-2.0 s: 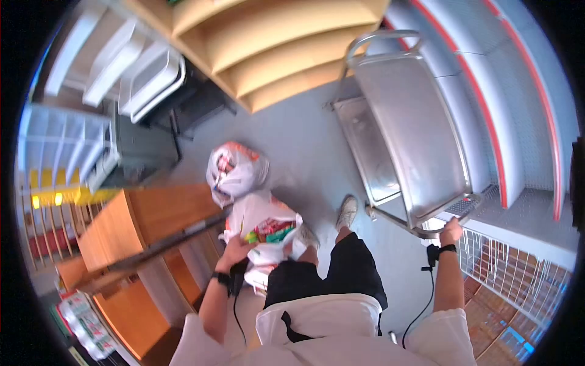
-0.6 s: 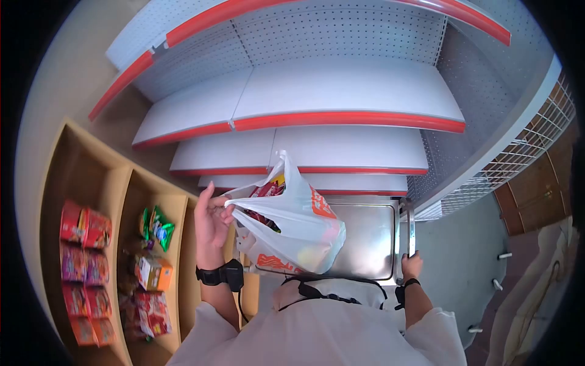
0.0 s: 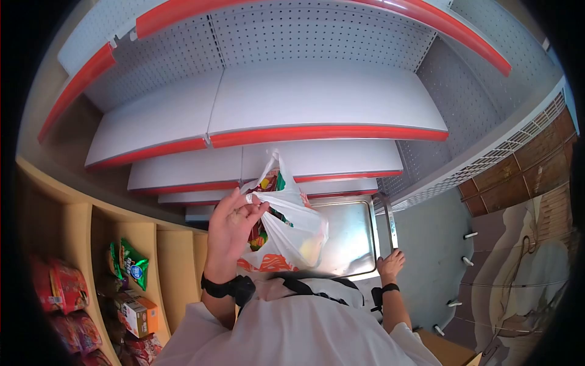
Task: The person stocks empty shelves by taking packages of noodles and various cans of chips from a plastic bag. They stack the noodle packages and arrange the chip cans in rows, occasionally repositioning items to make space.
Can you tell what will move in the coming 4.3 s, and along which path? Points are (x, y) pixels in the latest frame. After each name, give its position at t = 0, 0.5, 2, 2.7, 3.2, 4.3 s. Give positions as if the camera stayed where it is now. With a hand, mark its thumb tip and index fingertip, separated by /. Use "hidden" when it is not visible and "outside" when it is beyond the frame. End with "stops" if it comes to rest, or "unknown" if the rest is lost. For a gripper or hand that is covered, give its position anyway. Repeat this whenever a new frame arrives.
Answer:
white plastic bag with orange print: (282, 224) (294, 218) (285, 216) stops
stack of red noodle packages: (267, 185) (280, 204) (261, 204) (269, 203) (261, 206) (274, 211)
stack of green noodle packages: (280, 181) (293, 192) stops
left hand: (233, 192)/(247, 198) (260, 197)/(267, 201) (275, 216)/(242, 201) (279, 222)/(257, 203) (272, 226)/(254, 207) (276, 230)/(266, 214)
right hand: (382, 260)/(397, 250) (348, 234)/(351, 230) (272, 196)/(287, 180) (272, 222)/(286, 202) (254, 212)/(281, 180) (282, 220)/(296, 188)

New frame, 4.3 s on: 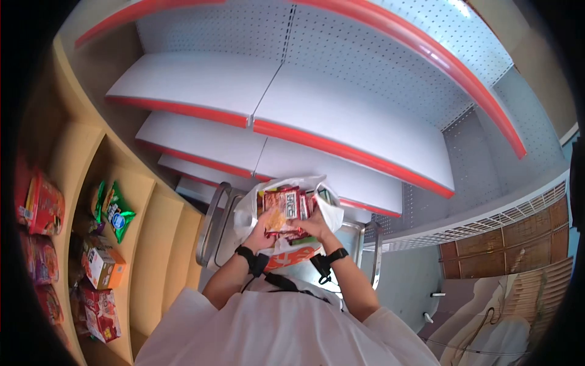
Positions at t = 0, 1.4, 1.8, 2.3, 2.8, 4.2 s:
stack of red noodle packages: (285, 210) (256, 48) (262, 51) (269, 53) (264, 51) (261, 59)
left hand: (277, 230)/(274, 211) (252, 29)/(261, 38) (255, 27)/(258, 33) (256, 63)/(273, 30) (248, 62)/(252, 29) (246, 57)/(246, 55)
right hand: (289, 222)/(308, 197) (329, 263)/(326, 259) (346, 281)/(347, 277) (353, 268)/(356, 264) (357, 270)/(358, 265) (280, 62)/(282, 64)

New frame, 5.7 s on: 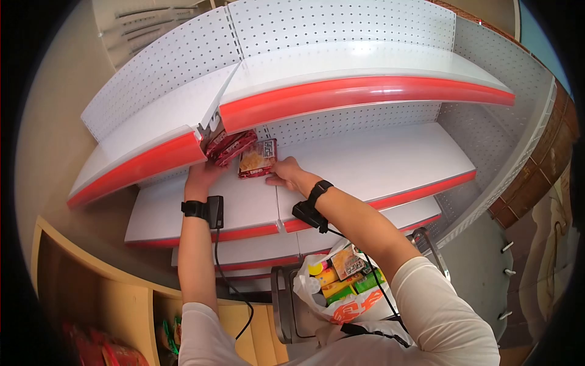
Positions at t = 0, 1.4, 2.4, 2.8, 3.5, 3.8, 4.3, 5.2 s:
stack of red noodle packages: (233, 146) (248, 151) stops
stack of green noodle packages: (350, 261) (350, 261) (366, 266) (368, 267) (360, 280) (341, 285) (328, 287) (316, 273)
left hand: (207, 139)/(216, 136) (221, 152)/(234, 156) (356, 266)/(348, 265) (368, 270)/(361, 266) (353, 287)/(356, 275) (322, 288)/(320, 269) (307, 284)/(319, 277) (288, 284)/(301, 271)
right hand: (269, 167)/(269, 165) (280, 177)/(282, 162) (381, 265)/(389, 253) (375, 275)/(385, 260) (381, 277)/(370, 269) (358, 285)/(352, 272) (344, 285)/(339, 272) (343, 281)/(339, 261)

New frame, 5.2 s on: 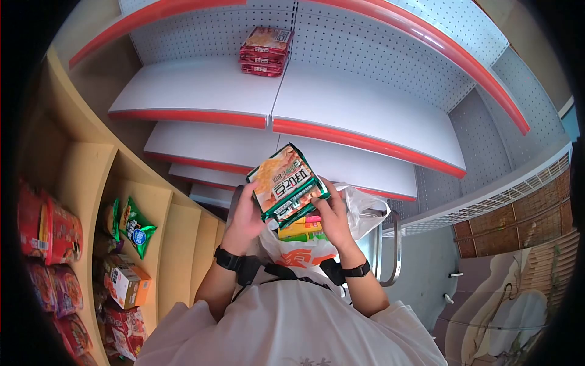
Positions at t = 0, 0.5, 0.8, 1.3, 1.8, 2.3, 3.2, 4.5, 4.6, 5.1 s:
white plastic bag with orange print: (311, 233) (311, 233) (311, 233) (311, 233) (311, 233) (311, 233) (311, 233) (325, 217) stops
stack of green noodle packages: (287, 185) (263, 183) (299, 193) (301, 205) (297, 249) (268, 208) (255, 210) (258, 25) stops
left hand: (257, 181)/(275, 175) (240, 188)/(248, 174) (243, 206)/(260, 188) (260, 196)/(270, 191) (285, 245)/(290, 215) (248, 216)/(244, 189) (253, 220)/(234, 181) (260, 14)/(262, 15) (261, 14)/(263, 16) (265, 12)/(263, 17)
right hand: (314, 199)/(316, 178) (369, 188)/(362, 174) (336, 188)/(325, 175) (336, 200)/(332, 183) (299, 214)/(294, 197) (282, 225)/(291, 187) (266, 229)/(280, 193) (334, 235)/(334, 232) (338, 237)/(339, 233) (338, 237)/(340, 233)

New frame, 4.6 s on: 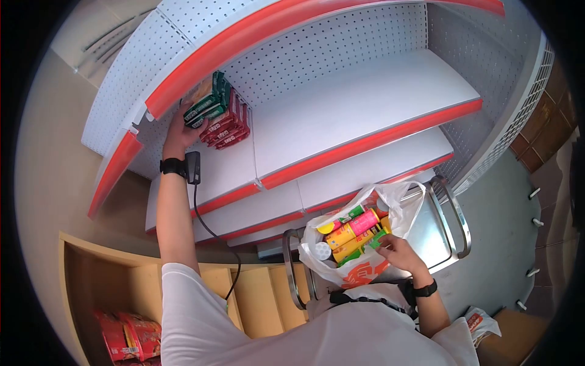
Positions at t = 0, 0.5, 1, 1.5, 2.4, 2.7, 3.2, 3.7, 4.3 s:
stack of green noodle packages: (206, 99) (209, 99) (218, 94) (208, 104) stops
left hand: (188, 103)/(192, 100) (188, 100)/(193, 101) (220, 120)/(209, 83) (233, 138)/(225, 136) (245, 145)/(240, 138) (282, 190)/(285, 184) (339, 290)/(338, 281) (356, 290)/(354, 283) (368, 265)/(367, 242)
right hand: (378, 250)/(380, 243) (378, 249)/(382, 241) (387, 248)/(391, 240) (391, 248)/(395, 241) (383, 251)/(385, 245) (378, 244)/(378, 235) (378, 274)/(380, 267) (407, 238)/(410, 217) (391, 213)/(394, 184)

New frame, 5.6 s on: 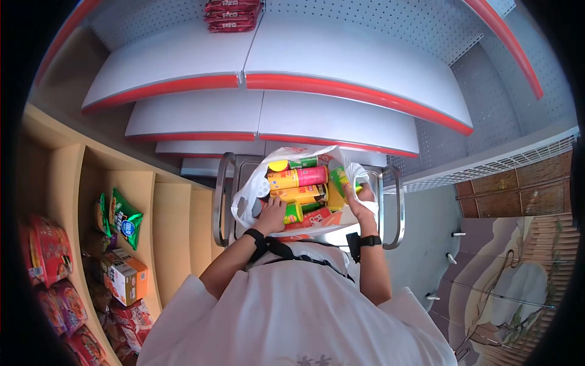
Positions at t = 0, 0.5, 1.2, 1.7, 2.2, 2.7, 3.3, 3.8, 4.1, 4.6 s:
green chip can with yellow lid: (291, 213) (270, 190) (266, 191) (278, 28) (287, 8) (282, 1) stops
green chip can with yellow lid: (341, 181) (320, 201) (311, 192) (336, 194) (349, 208) (357, 194) (401, 123) (312, 6) (305, 4) (255, 10)
left hand: (279, 222)/(283, 205) (280, 211)/(267, 178) (269, 218)/(267, 176) (292, 43)/(269, 16) (296, 22)/(275, 10) (293, 20)/(287, 19) (186, 47)/(174, 49) (170, 46)/(165, 52) (171, 47)/(166, 54) (175, 46)/(169, 55)
right hand: (345, 185)/(356, 184) (329, 203)/(338, 196) (307, 203)/(315, 179) (337, 203)/(348, 178) (351, 210)/(358, 193) (358, 203)/(366, 179) (419, 118)/(408, 104) (315, 3)/(330, 3) (309, 13)/(318, 9) (279, 161)/(277, 157)

